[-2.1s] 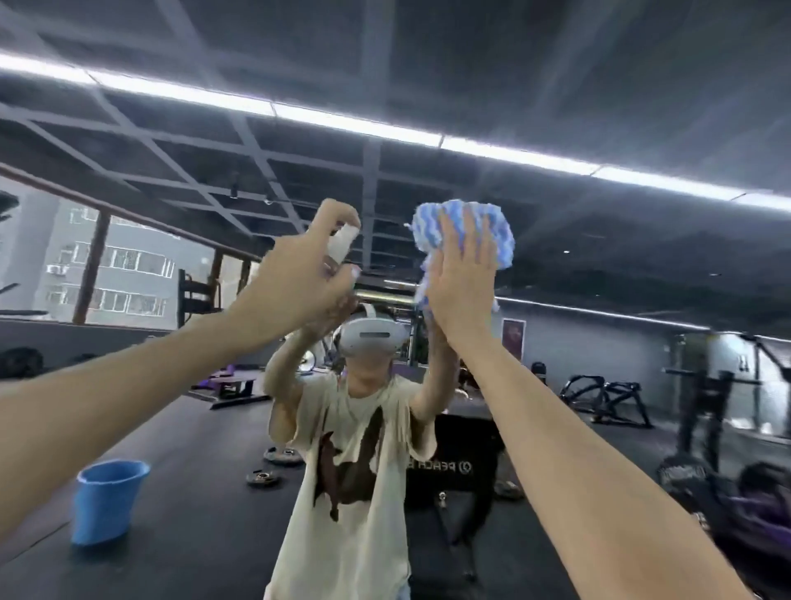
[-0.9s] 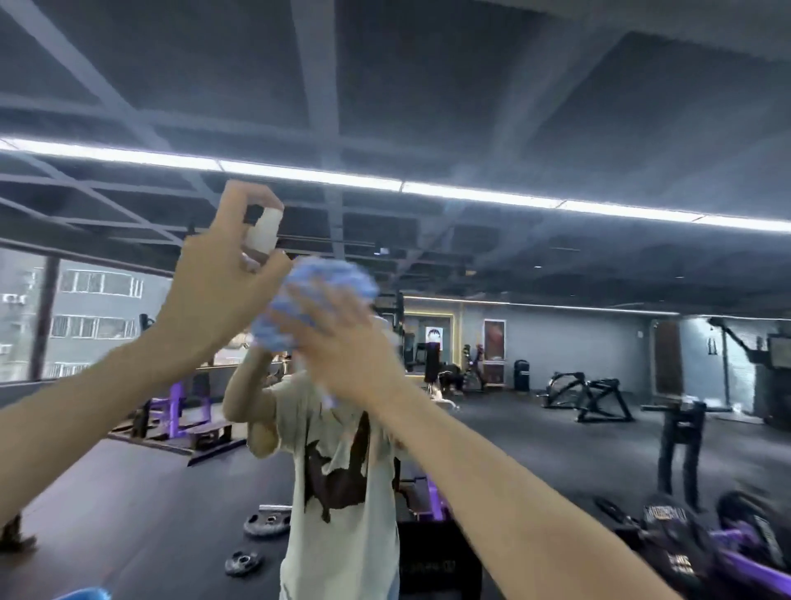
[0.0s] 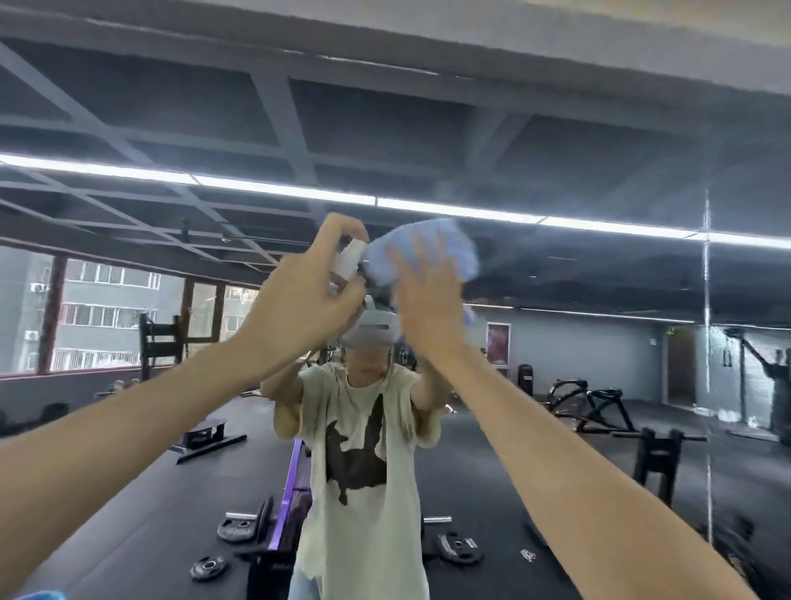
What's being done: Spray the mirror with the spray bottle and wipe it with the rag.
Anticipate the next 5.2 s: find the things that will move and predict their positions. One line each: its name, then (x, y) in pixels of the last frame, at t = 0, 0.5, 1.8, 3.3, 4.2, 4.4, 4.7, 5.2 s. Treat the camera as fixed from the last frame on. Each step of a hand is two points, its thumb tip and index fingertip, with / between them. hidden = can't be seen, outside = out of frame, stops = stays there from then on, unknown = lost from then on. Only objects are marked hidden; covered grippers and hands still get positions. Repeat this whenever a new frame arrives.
small clear spray bottle: (339, 277) (384, 297) (541, 517) outside (439, 576) (442, 558) (459, 546) (532, 489)
blue and white zigzag rag: (423, 260) (493, 268) (640, 373) (509, 383) (576, 464) (446, 561) (523, 474) (601, 371)
left hand: (366, 271)/(364, 235) (422, 324)/(407, 259) (554, 511)/(553, 482) outside/(469, 549) (441, 593)/(448, 514) (443, 577)/(453, 501) (460, 558)/(475, 491) (536, 502)/(541, 435)
right hand: (397, 290)/(401, 241) (471, 280)/(473, 242) (614, 387)/(622, 348) (507, 402)/(479, 365) (544, 484)/(549, 449) outside (496, 499)/(490, 463) (591, 389)/(575, 358)

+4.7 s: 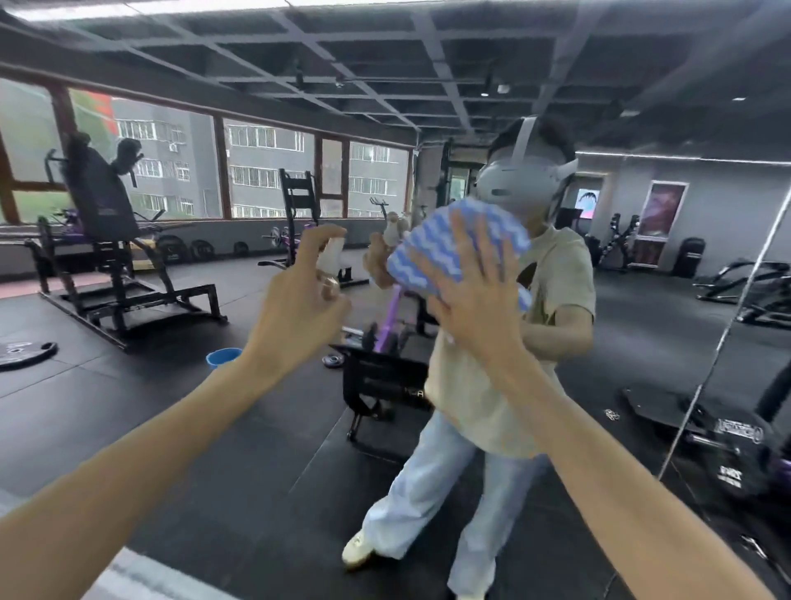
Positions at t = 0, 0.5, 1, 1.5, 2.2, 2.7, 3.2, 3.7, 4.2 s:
small clear spray bottle: (328, 277) (407, 232) (552, 149) (543, 84) (392, 121) (360, 278) (324, 454) (294, 534) (307, 463)
blue and white zigzag rag: (462, 251) (604, 119) outside (614, 10) outside (431, 248) (404, 362) (390, 439) (488, 360)
left hand: (336, 292)/(349, 230) (416, 250)/(430, 172) (550, 174)/(606, 72) (572, 90)/outside (412, 140)/(421, 50) (367, 288)/(381, 230) (326, 468)/(338, 431) (299, 540)/(305, 515) (318, 474)/(316, 447)
right hand: (428, 273)/(420, 233) (585, 151)/(560, 97) (736, 93)/outside (582, 58)/(559, 10) (473, 12)/outside (415, 275)/(383, 247) (391, 375)/(375, 350) (382, 447)/(360, 428) (460, 355)/(477, 325)

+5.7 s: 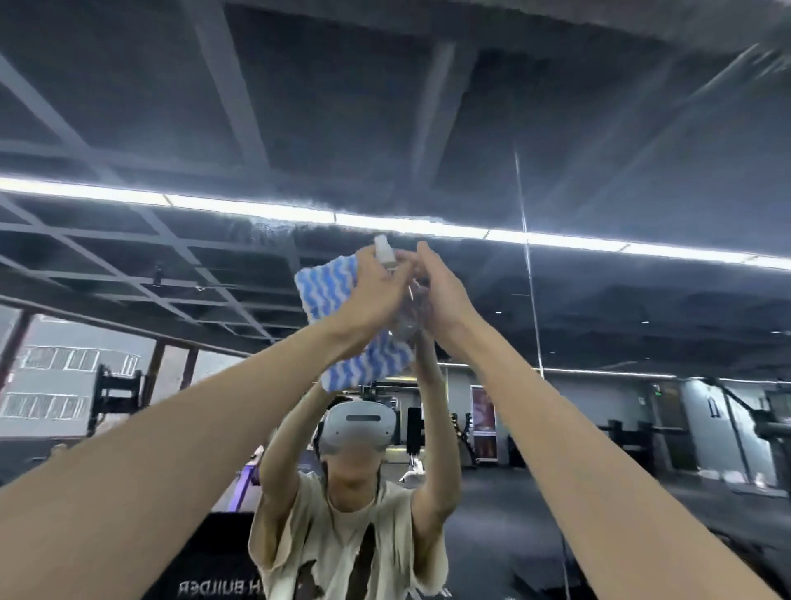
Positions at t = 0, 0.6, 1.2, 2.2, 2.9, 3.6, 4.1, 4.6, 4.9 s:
small clear spray bottle: (400, 297) (417, 304) (513, 275) (483, 247) (437, 290) (549, 305) (567, 340) (553, 384) (505, 480)
blue and white zigzag rag: (346, 319) (354, 303) (405, 220) (395, 207) (132, 234) (365, 216) (461, 308) (439, 437) (345, 388)
left hand: (418, 257)/(401, 255) (380, 317)/(375, 284) (426, 243)/(431, 217) (400, 218)/(406, 210) (151, 215)/(109, 198) (391, 212)/(383, 184) (494, 330)/(499, 290) (469, 469)/(488, 417) (359, 410)/(370, 359)
right hand: (410, 249)/(378, 260) (419, 260)/(410, 281) (531, 230)/(512, 252) (494, 199)/(477, 223) (445, 242)/(428, 261) (555, 258)/(540, 280) (578, 294)/(557, 314) (546, 331)/(548, 329) (474, 453)/(490, 397)

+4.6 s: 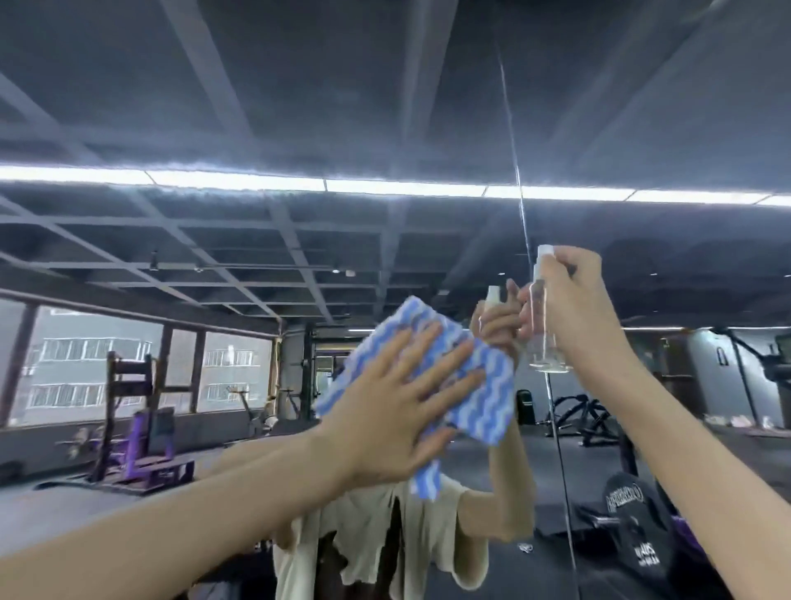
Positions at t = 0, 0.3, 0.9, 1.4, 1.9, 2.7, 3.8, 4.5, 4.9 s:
small clear spray bottle: (545, 315) (491, 422) (455, 464) (497, 422) (517, 332) (502, 191) (407, 189) (452, 310) (363, 271)
blue and white zigzag rag: (420, 384) (312, 336) (280, 368) (335, 404) (350, 326) (389, 236) (129, 232) (402, 409) (384, 410)
left hand: (455, 415)/(474, 359) (329, 360)/(339, 304) (304, 388)/(310, 327) (376, 426)/(377, 355) (384, 350)/(400, 312) (420, 245)/(428, 203) (154, 221)/(123, 180) (434, 337)/(449, 355) (382, 289)/(398, 327)
right hand: (536, 256)/(538, 253) (454, 394)/(473, 334) (423, 452)/(425, 397) (465, 417)/(486, 359) (488, 319)/(514, 275) (481, 188)/(494, 138) (391, 190)/(394, 126) (437, 263)/(455, 258) (391, 324)/(401, 297)

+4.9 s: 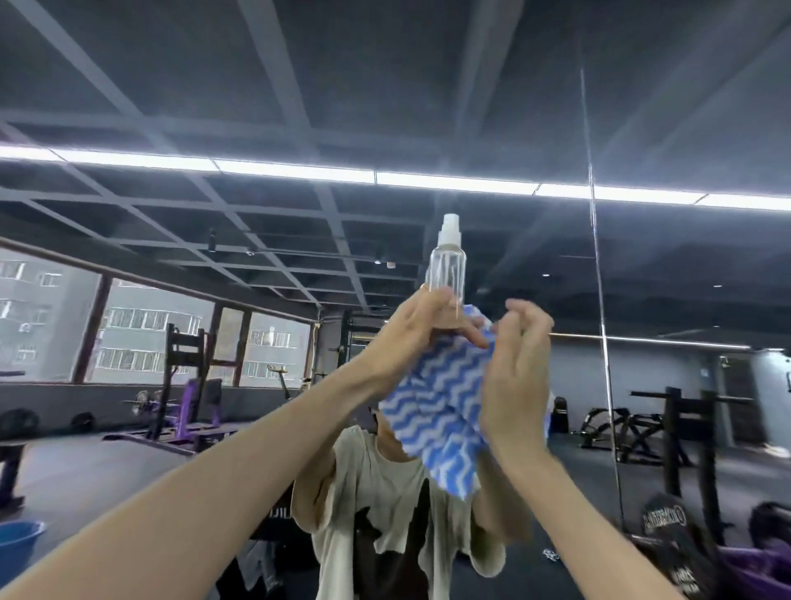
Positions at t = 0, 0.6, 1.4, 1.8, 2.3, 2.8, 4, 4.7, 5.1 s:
small clear spray bottle: (446, 272) (285, 176) (69, 195) (24, 197) (52, 298) (151, 298) (382, 320) (323, 485) (300, 530)
blue and white zigzag rag: (460, 396) (406, 194) (261, 165) (209, 189) (202, 320) (374, 275) (502, 378) (475, 444) (524, 520)
left hand: (464, 290)/(473, 324) (295, 201)/(298, 206) (100, 203)/(116, 252) (55, 199)/(70, 248) (76, 309)/(70, 348) (168, 309)/(161, 341) (403, 339)/(389, 349) (362, 517)/(320, 499) (327, 558)/(293, 562)
right hand: (473, 322)/(480, 297) (373, 187)/(383, 162) (224, 157)/(229, 122) (170, 187)/(158, 163) (179, 353)/(137, 325) (365, 294)/(327, 254) (493, 408)/(454, 375) (454, 473)/(430, 422) (498, 535)/(482, 484)

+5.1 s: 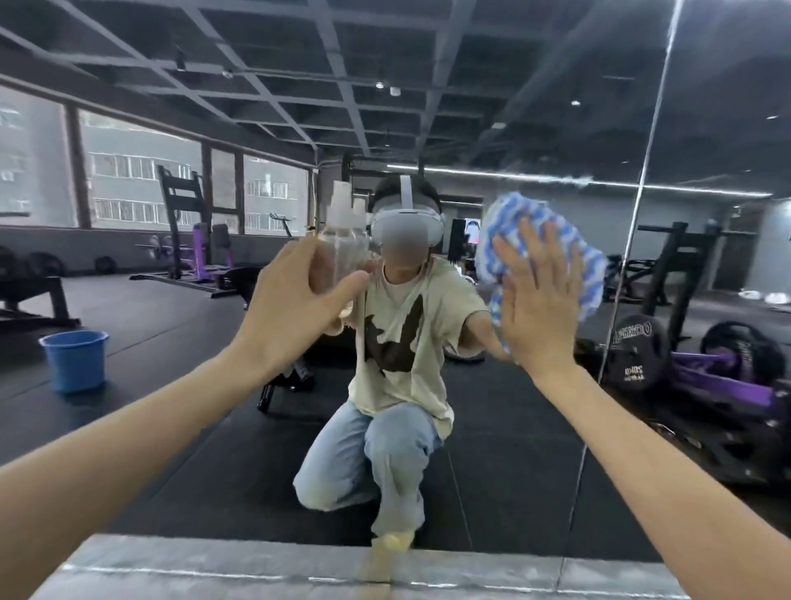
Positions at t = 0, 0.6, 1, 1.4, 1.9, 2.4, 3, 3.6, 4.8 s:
small clear spray bottle: (340, 250) (312, 317) (260, 318) (191, 308) (63, 364) (42, 429) (47, 460) (244, 404) (497, 140)
blue and white zigzag rag: (539, 262) (454, 351) (426, 231) (323, 387) (250, 442) (223, 502) (256, 530) (367, 457) (569, 188)
left hand: (366, 271)/(336, 275) (338, 338)/(307, 337) (283, 340)/(270, 342) (218, 325)/(186, 320) (98, 376)/(66, 382) (71, 444)/(36, 448) (75, 474)/(43, 478) (259, 424)/(233, 429) (511, 159)/(476, 156)
right hand: (511, 279)/(504, 233) (443, 369)/(413, 334) (424, 255)/(386, 219) (323, 400)/(282, 393) (253, 470)/(231, 469) (242, 542)/(219, 539) (265, 569)/(268, 566) (375, 485)/(330, 468) (559, 212)/(515, 186)

